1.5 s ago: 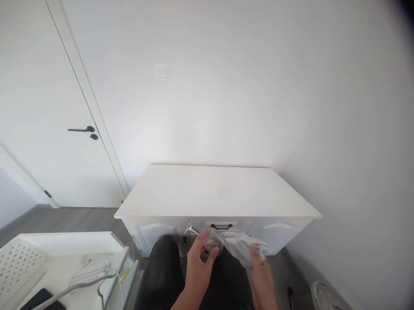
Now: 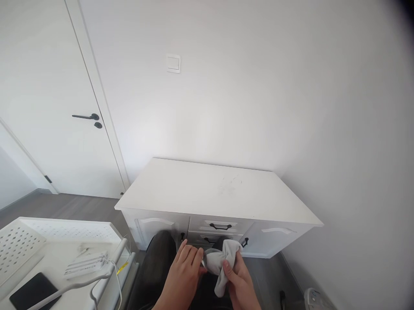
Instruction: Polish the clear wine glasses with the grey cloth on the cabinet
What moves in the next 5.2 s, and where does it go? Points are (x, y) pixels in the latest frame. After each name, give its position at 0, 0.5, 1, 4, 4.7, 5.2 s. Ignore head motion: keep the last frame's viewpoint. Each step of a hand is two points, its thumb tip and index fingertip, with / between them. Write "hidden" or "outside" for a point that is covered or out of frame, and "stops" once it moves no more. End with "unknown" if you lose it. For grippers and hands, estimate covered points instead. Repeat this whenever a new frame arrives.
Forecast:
clear wine glass: (210, 260) (211, 274) (209, 276) (219, 277) (238, 245) (200, 258)
grey cloth: (224, 263) (226, 259) (217, 267) (226, 275) (230, 264) (225, 266)
left hand: (199, 262)/(206, 251) (204, 291)/(197, 304) (199, 285)/(193, 289) (212, 276)/(212, 291) (208, 266)/(206, 254) (205, 245)/(204, 244)
right hand: (227, 255)/(226, 244) (226, 296)/(220, 264) (227, 284)/(219, 260) (216, 257)/(207, 261) (219, 256)/(216, 256) unknown

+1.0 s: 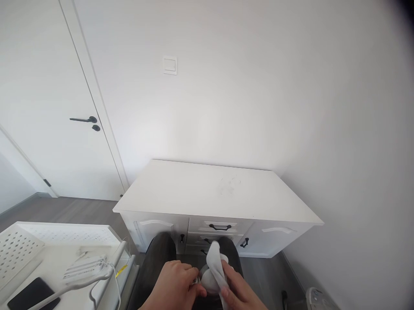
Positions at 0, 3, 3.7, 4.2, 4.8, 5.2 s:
clear wine glass: (208, 278) (218, 279) (237, 246) (199, 260) (199, 289) (196, 269)
grey cloth: (216, 269) (225, 278) (229, 266) (224, 268) (217, 271) (216, 276)
left hand: (199, 287)/(192, 292) (211, 278)/(211, 293) (207, 268)/(205, 256) (204, 247)/(203, 246) (209, 289)/(209, 282) (206, 263)/(207, 259)
right hand: (226, 286)/(219, 262) (215, 259)/(206, 263) (218, 257)/(215, 258) unknown

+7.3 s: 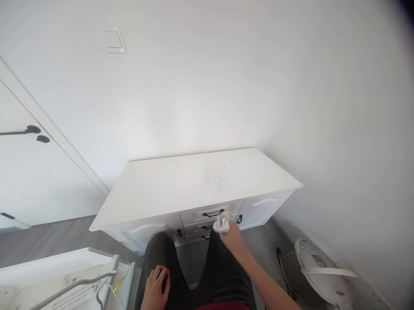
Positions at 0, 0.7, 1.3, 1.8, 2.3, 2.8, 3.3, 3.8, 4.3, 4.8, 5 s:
clear wine glass: (211, 175) (211, 175) (211, 175) (211, 175) (209, 173) (208, 174) (173, 181) (130, 186) (130, 186) (129, 187) (132, 191)
clear wine glass: (221, 177) (221, 177) (221, 177) (221, 177) (222, 178) (221, 177) (191, 183) (152, 188) (150, 188) (169, 187) (173, 186)
clear wine glass: (220, 169) (220, 169) (220, 169) (220, 169) (219, 168) (217, 168) (187, 174) (147, 178) (144, 180) stops
grey cloth: (222, 225) (214, 247) (217, 254) (234, 195) hidden hidden hidden hidden hidden hidden hidden
left hand: (169, 275)/(170, 278) (169, 275)/(171, 277) (191, 219)/(193, 215) (212, 183)/(207, 174) (212, 183)/(210, 179) (211, 184)/(209, 180) (178, 189)/(178, 183) (141, 195)/(142, 187) (140, 196)/(140, 187) (137, 199)/(136, 193) (135, 202)/(130, 195)
right hand: (222, 227)/(219, 223) (218, 251)/(216, 248) (222, 254)/(217, 255) (233, 195)/(231, 187) (215, 185)/(217, 177) (214, 185)/(214, 178) (187, 191)/(187, 185) (150, 196)/(152, 189) (149, 197)/(150, 188) (166, 197)/(168, 191) (171, 195)/(173, 189)

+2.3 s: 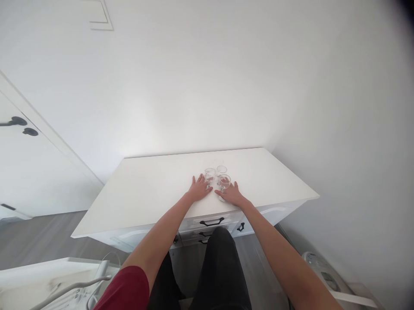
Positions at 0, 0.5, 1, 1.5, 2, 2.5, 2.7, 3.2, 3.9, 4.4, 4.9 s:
clear wine glass: (210, 177) (208, 178) (168, 184) (121, 189) (121, 189) (120, 190) (123, 194) stops
clear wine glass: (224, 183) (222, 183) (188, 188) (144, 192) (141, 193) (162, 192) (167, 192) (169, 193) (136, 200) (134, 203) (134, 203)
clear wine glass: (221, 171) (218, 172) (185, 177) (139, 181) (136, 182) (137, 186) stops
left hand: (213, 188)/(211, 183) (211, 189)/(210, 184) (174, 194)/(175, 186) (132, 199)/(134, 189) (131, 199)/(133, 189) (128, 204)/(128, 195) (125, 207)/(121, 198) (122, 229)/(121, 221) outside outside outside
right hand: (216, 191)/(219, 181) (215, 190)/(215, 182) (183, 197)/(184, 188) (142, 201)/(145, 192) (140, 202)/(143, 191) (160, 203)/(163, 195) (166, 201)/(168, 193) (168, 201)/(171, 199) (143, 211)/(150, 203) (170, 196)/(172, 190) outside

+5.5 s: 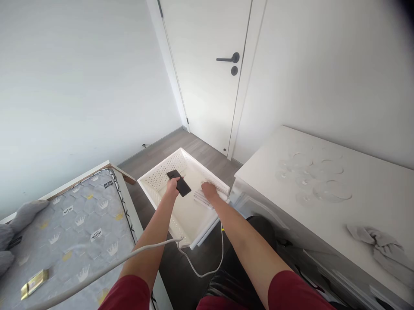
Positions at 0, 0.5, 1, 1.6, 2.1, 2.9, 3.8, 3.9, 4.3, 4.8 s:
black smartphone: (179, 183) (168, 189) (164, 193) (164, 193) (165, 193) (179, 198) (175, 194) (171, 194) stops
white power bank: (202, 198) (202, 198) (202, 197) (187, 205) (186, 214) (187, 185) (177, 188) (174, 187) (175, 188) (178, 189)
white cable with yellow tag: (223, 228) (223, 228) (223, 228) (217, 250) (217, 257) (202, 235) (207, 222) (208, 218) (213, 229) (207, 228)
left hand: (182, 176)/(182, 175) (164, 184)/(166, 181) (156, 189)/(159, 184) (157, 188)/(159, 184) (159, 188)/(160, 183) (175, 187)/(183, 186) (168, 183)/(174, 183) (165, 183)/(172, 182) (163, 184)/(170, 183) (164, 186)/(169, 184)
right hand: (199, 191)/(202, 188) (198, 187)/(200, 186) (196, 196)/(202, 189) (190, 212)/(192, 198) (189, 221)/(191, 208) (184, 184)/(194, 177) (204, 214)/(205, 222) (206, 217)/(207, 224) (220, 227)/(217, 229) (229, 242)/(222, 240)

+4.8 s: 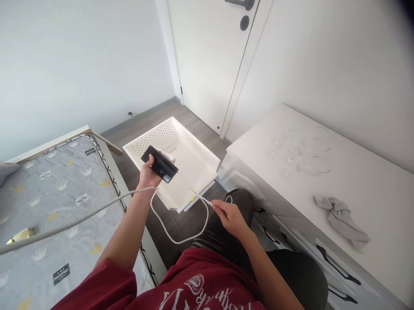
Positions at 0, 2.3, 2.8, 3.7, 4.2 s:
black smartphone: (160, 164) (186, 158) (178, 148) (156, 148) (159, 147)
white power bank: (167, 157) hidden (187, 138) (167, 138) (173, 135)
white cable with yellow tag: (194, 195) hidden (212, 201) (210, 193) (199, 201)
left hand: (151, 154)/(157, 153) (183, 150)/(183, 150) (174, 134)/(179, 133) (149, 131)/(154, 128) (149, 125)/(158, 123)

